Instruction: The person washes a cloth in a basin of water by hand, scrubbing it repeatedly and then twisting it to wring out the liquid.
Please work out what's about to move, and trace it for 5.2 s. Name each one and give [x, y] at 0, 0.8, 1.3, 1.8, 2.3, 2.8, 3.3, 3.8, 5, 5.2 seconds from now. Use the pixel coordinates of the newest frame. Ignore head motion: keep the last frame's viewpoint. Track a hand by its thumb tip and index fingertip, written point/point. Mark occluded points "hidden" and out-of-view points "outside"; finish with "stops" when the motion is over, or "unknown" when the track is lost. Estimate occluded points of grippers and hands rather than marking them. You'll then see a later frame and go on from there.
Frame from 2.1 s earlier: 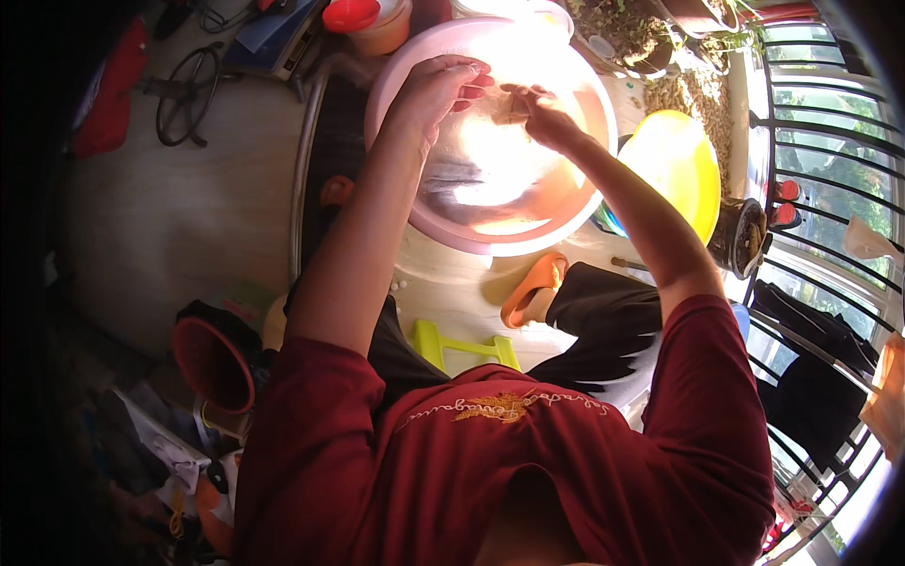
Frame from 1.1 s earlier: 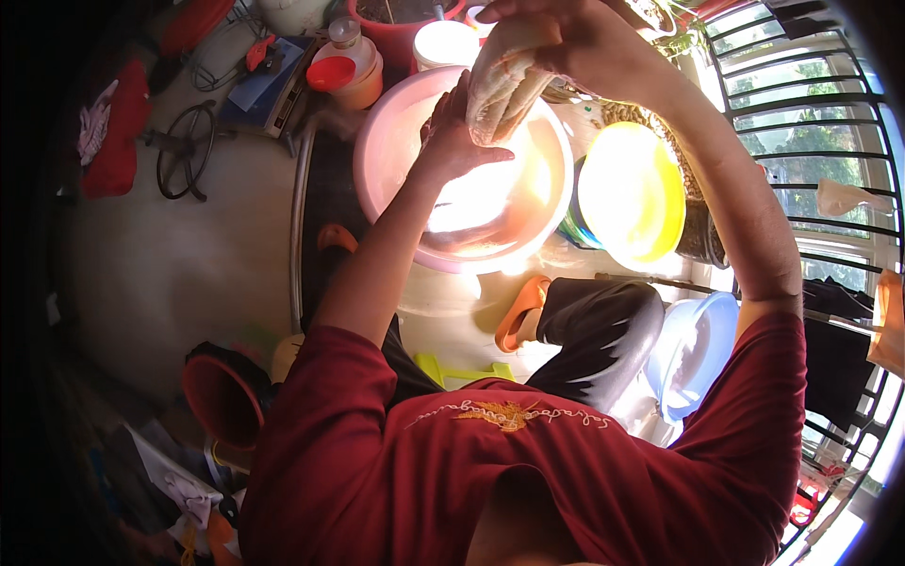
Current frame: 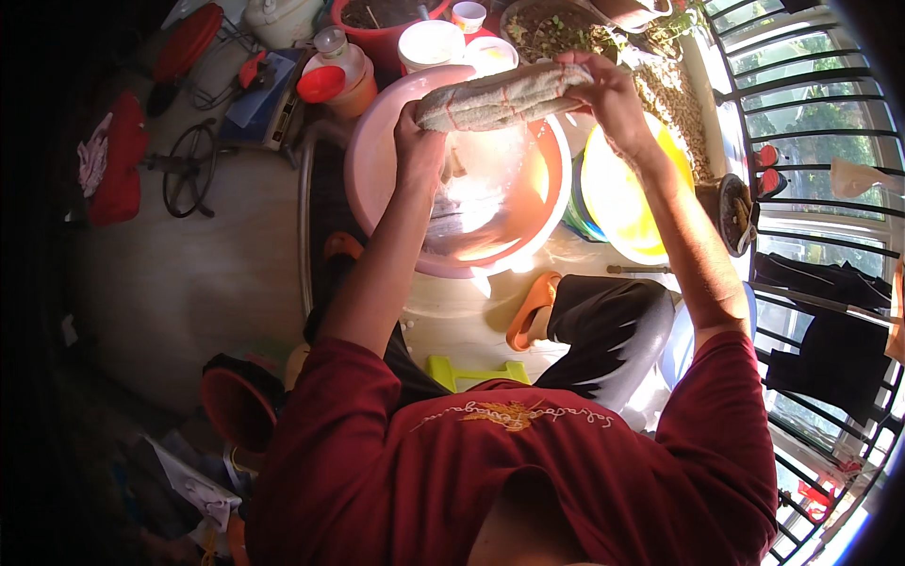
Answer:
white towel with red stripes: [495, 99] [479, 137] [475, 148] [472, 141] [470, 147] [474, 146] [463, 142] [464, 144] [465, 158] [494, 167]
left hand: [456, 110]/[440, 99] [456, 96]/[505, 106] [453, 106]/[461, 100] [426, 103]/[439, 102] [447, 97]/[448, 97] [426, 109]/[437, 108] [448, 107]/[452, 100] [437, 110]/[445, 105] [443, 100]/[454, 106] [449, 98]/[465, 102]
right hand: [568, 89]/[552, 63] [529, 168]/[503, 164] [527, 188]/[521, 185] [524, 195]/[522, 127] [512, 187]/[489, 185] [505, 202]/[512, 126] [503, 193]/[500, 182] [492, 193]/[483, 163] [505, 151]/[459, 176] [514, 123]/[466, 138]

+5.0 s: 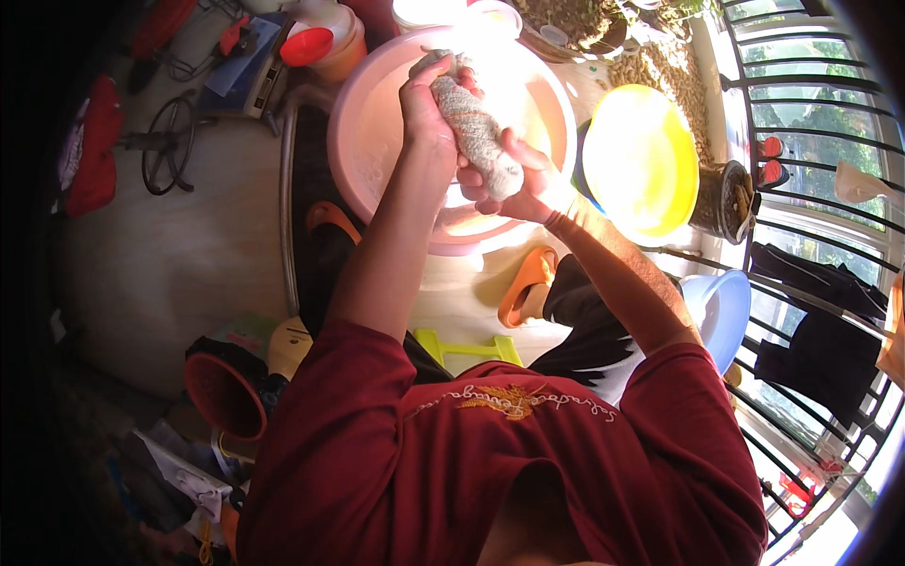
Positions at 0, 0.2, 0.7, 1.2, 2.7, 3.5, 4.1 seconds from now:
white towel with red stripes: [470, 125] [500, 137] [507, 182] [490, 180] [520, 226] [503, 206] [515, 202]
left hand: [446, 60]/[459, 67] [454, 58]/[472, 63] [503, 108]/[512, 122] [464, 81]/[524, 110] [532, 139]/[524, 134] [530, 108]/[538, 119] [512, 110]/[507, 109]
right hand: [517, 121]/[462, 145] [524, 89]/[469, 103] [467, 66]/[456, 72] [481, 88]/[478, 87] [474, 124]/[485, 113] [497, 26]/[514, 62] [418, 89]/[442, 96]

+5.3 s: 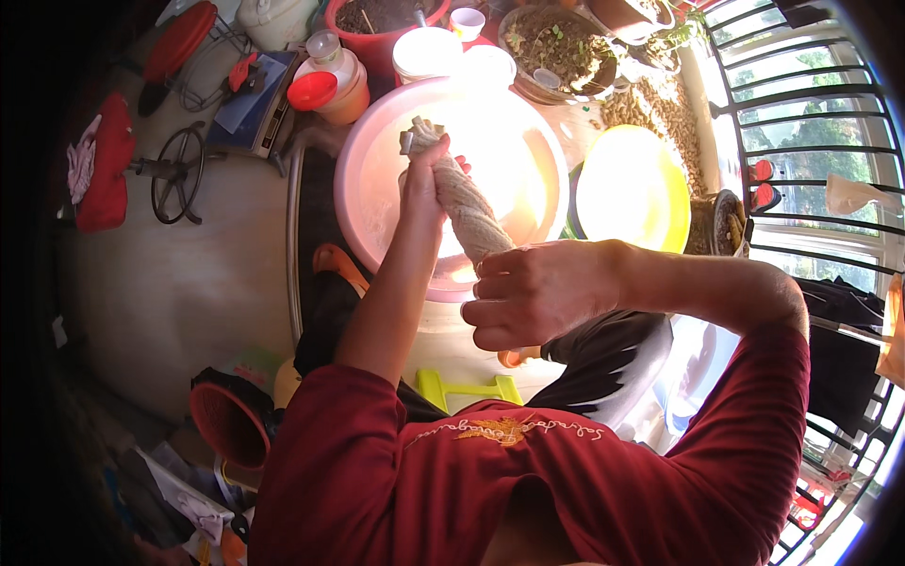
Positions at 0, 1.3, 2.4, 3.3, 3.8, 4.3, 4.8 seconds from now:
white towel with red stripes: [464, 205] [531, 199] [447, 186] [490, 180] [532, 193] [500, 180] [455, 162]
left hand: [441, 137]/[446, 146] [494, 206]/[527, 150] [361, 102]/[358, 105] [482, 210]/[509, 182] [508, 159]/[538, 108] [423, 155]/[433, 144] [408, 102]/[408, 91]
right hand: [506, 328]/[513, 317] [530, 76]/[471, 97] [513, 150]/[517, 170] [486, 105]/[485, 127] [541, 87]/[494, 77] [581, 139]/[599, 127] [529, 115]/[522, 116]

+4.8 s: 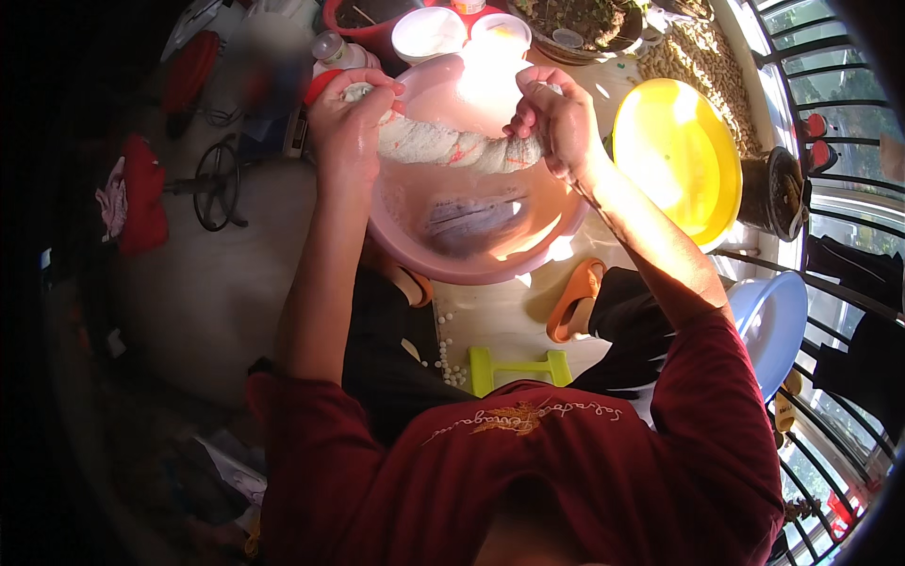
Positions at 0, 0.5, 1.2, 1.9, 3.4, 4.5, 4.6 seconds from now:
white towel with red stripes: [450, 146] [511, 165] [538, 120] [625, 186] [506, 158] [731, 97] [737, 120]
left hand: [388, 96]/[385, 84] [548, 244]/[547, 242] [477, 173]/[511, 154] [490, 239]/[565, 156] [573, 232]/[565, 232] [495, 131]/[496, 131] [451, 171]/[457, 162]
right hand: [523, 82]/[518, 84] [513, 79]/[507, 74] [517, 43]/[503, 51] [601, 44]/[453, 41] [495, 65]/[511, 80] [783, 74]/[777, 77] [791, 100]/[784, 102]

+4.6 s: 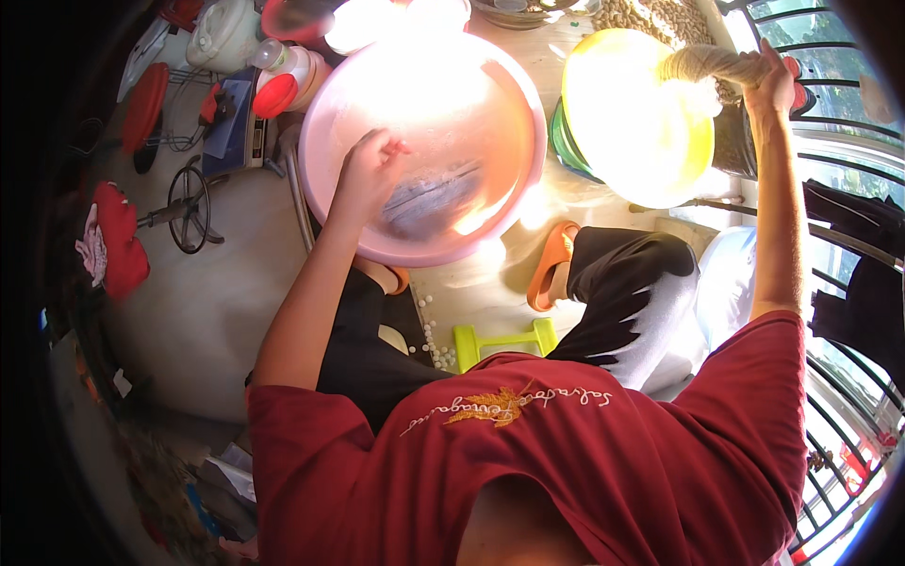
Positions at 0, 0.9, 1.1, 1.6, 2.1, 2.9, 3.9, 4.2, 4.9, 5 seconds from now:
white towel with red stripes: [703, 65] [638, 120] stops
grey cloth: [431, 201] [400, 169] [378, 150] [364, 143] [420, 139] [454, 166] [403, 212] [403, 212] hidden hidden
lime green plastic stool: [505, 341] [505, 341] [505, 341] [505, 341] [505, 341] [505, 341] [505, 341] [505, 341] [501, 360] [501, 364]
left hand: [398, 153]/[403, 143] [393, 152]/[386, 135] [399, 141]/[379, 120] [382, 137]/[387, 121] [381, 121]/[367, 105] [442, 160]/[442, 147] [381, 136]/[387, 128] [376, 139]/[366, 80] [281, 214]/[292, 194] [275, 216]/[286, 199]
right hand: [760, 42]/[753, 44] [441, 151]/[434, 142] [422, 108]/[417, 116] [445, 115]/[425, 101] [472, 147]/[458, 103] [472, 136]/[473, 106] [423, 140]/[416, 95] [442, 118]/[435, 93] [467, 370]/[484, 377] [466, 378]/[480, 387]

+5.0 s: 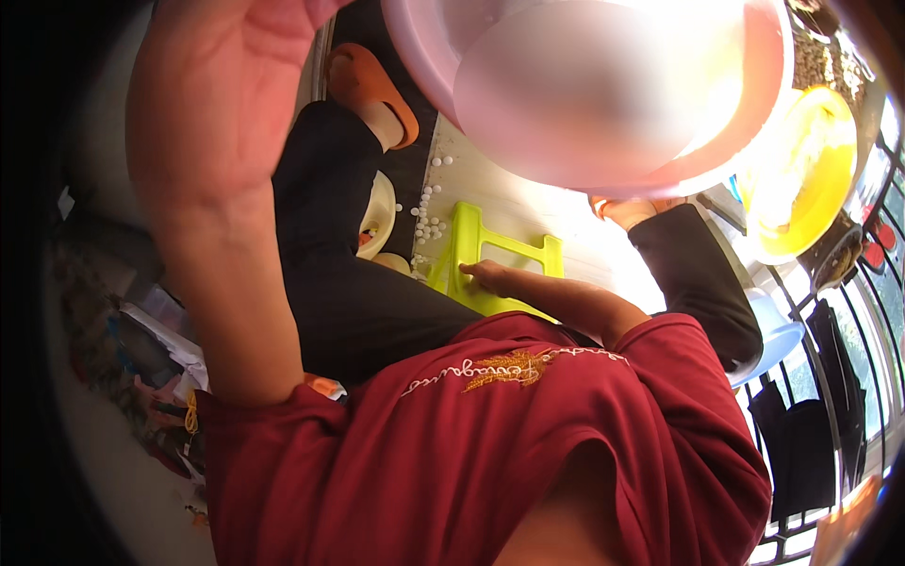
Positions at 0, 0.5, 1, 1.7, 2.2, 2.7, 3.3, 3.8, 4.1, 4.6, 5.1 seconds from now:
grey cloth: hidden hidden hidden hidden [608, 38] [661, 7] [671, 3] [623, 20] [653, 16] outside [651, 0]
lime green plastic stool: [499, 262] [482, 237] [466, 190] [501, 200] stops
right hand: [456, 259]/[462, 272] [424, 220]/[440, 241] [420, 173]/[441, 190] [634, 199]/[617, 175] [665, 67]/[675, 47] [656, 51]/[677, 17] [630, 1]/[660, 3] [648, 56]/[673, 19] [668, 34]/[675, 12] outside [647, 48]/[690, 10]

